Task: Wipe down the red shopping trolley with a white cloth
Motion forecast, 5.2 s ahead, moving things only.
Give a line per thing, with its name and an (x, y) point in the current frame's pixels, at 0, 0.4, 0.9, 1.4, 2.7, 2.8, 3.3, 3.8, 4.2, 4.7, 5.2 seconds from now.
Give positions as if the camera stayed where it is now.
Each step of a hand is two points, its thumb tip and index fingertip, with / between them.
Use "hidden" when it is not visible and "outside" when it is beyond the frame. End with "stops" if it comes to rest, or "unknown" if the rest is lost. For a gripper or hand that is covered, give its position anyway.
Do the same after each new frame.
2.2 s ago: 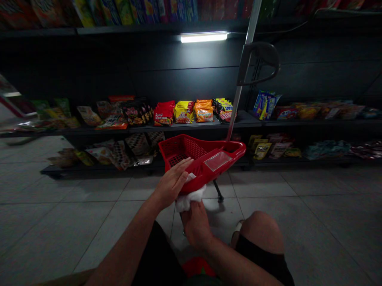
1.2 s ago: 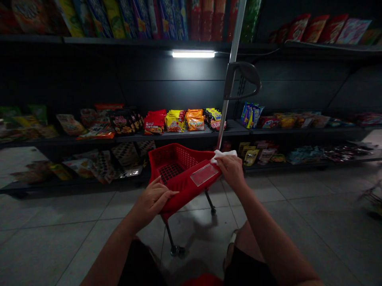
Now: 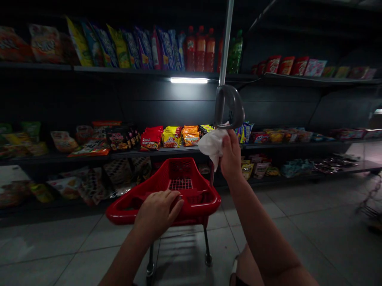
red shopping trolley: (176, 191) (176, 191) (176, 194) (178, 194) (193, 182) (194, 182) (189, 182) (188, 180) (186, 182) (189, 181) (188, 179)
white cloth: (212, 145) (208, 177) (207, 189) (212, 194) (196, 190) (188, 194) (187, 192) (180, 191) (222, 185) (170, 191) (176, 193)
left hand: (183, 201)/(182, 197) (180, 202)/(180, 197) (173, 202)/(174, 198) (167, 204)/(170, 199) (182, 190)/(178, 188) (180, 189)/(175, 190) (169, 188)/(163, 193) (167, 184)/(161, 190) (160, 187)/(156, 192) (168, 185)/(165, 190) (175, 181)/(170, 188)
right hand: (226, 137)/(223, 129) (208, 172)/(207, 169) (207, 187)/(206, 180) (216, 200)/(212, 197) (197, 193)/(193, 187) (189, 196)/(184, 189) (189, 193)/(186, 189) (183, 191)/(181, 186) (220, 185)/(219, 183) (171, 201)/(171, 190) (176, 206)/(171, 200)

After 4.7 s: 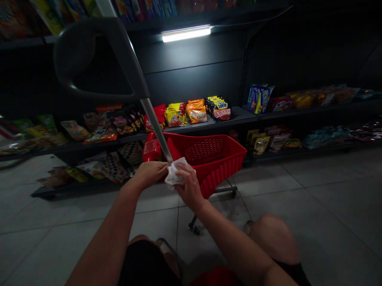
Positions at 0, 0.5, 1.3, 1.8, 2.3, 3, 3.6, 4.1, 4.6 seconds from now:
red shopping trolley: (196, 160) (194, 159) (198, 161) (197, 164) (196, 164) (196, 163) (195, 165) (189, 166) (187, 167)
white cloth: (175, 172) (183, 174) (204, 174) (223, 167) (197, 191) (203, 204) (208, 204) (211, 169) (196, 167)
left hand: (172, 166)/(171, 171) (179, 162)/(176, 168) (182, 164)/(177, 171) (182, 164)/(176, 172) (182, 164)/(176, 171) (184, 165)/(177, 173) (178, 168)/(173, 174) (170, 169)/(167, 176) (167, 170)/(163, 179)
right hand: (177, 182)/(176, 171) (184, 186)/(179, 180) (199, 180)/(203, 172) (219, 171)/(221, 168) (195, 200)/(191, 196) (205, 203)/(208, 199) (209, 198)/(210, 200) (212, 168)/(217, 164) (197, 179)/(191, 169)

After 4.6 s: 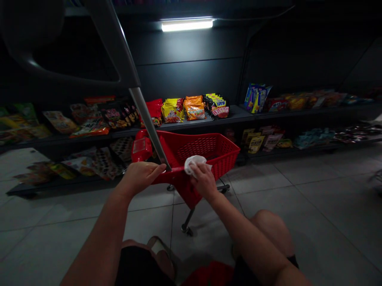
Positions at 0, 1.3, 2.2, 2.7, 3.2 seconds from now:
red shopping trolley: (186, 163) (182, 169) (182, 170) (184, 168) (189, 168)
white cloth: (195, 164) (202, 167) (223, 168) (214, 174) (214, 172)
left hand: (165, 166)/(159, 176) (182, 174)/(174, 174) (171, 176)/(163, 177) (181, 173)/(173, 175) (190, 171)/(180, 173)
right hand: (196, 176)/(189, 165) (197, 172)/(194, 169) (222, 170)/(220, 167) (212, 173)/(215, 169) (215, 169)/(218, 167)

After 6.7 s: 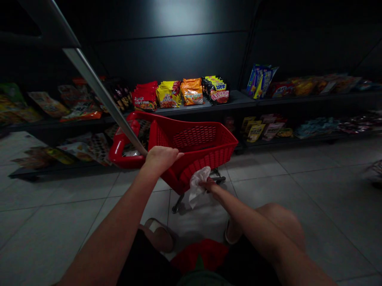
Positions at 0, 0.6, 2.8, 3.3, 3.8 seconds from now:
white cloth: (198, 184) (215, 163) hidden (232, 155) hidden
right hand: (199, 182)/(205, 178) (216, 162)/(219, 160) unknown

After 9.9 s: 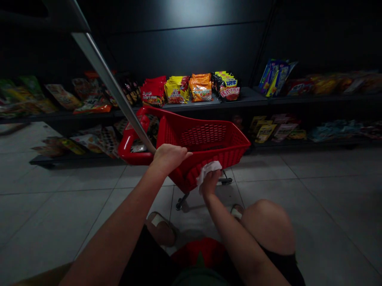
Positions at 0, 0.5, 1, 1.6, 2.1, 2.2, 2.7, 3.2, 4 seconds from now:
red shopping trolley: (193, 149) (193, 149) (193, 150) (192, 150) (191, 151) (192, 150) (189, 153) (184, 155) (175, 161)
white cloth: (208, 172) (219, 170) (203, 180) (207, 168) (214, 162) (215, 161) (231, 157) (221, 159) (207, 176)
left hand: (192, 154)/(181, 155) (191, 155)/(181, 156) (192, 154)/(181, 156) (193, 154)/(182, 156) (191, 156)/(181, 158) (191, 156)/(181, 158) (189, 158)/(179, 160) (180, 161)/(171, 162) (150, 162)/(147, 164)
right hand: (210, 173)/(211, 168) (217, 171)/(220, 166) (207, 177)/(210, 176) (207, 169)/(212, 165) unknown

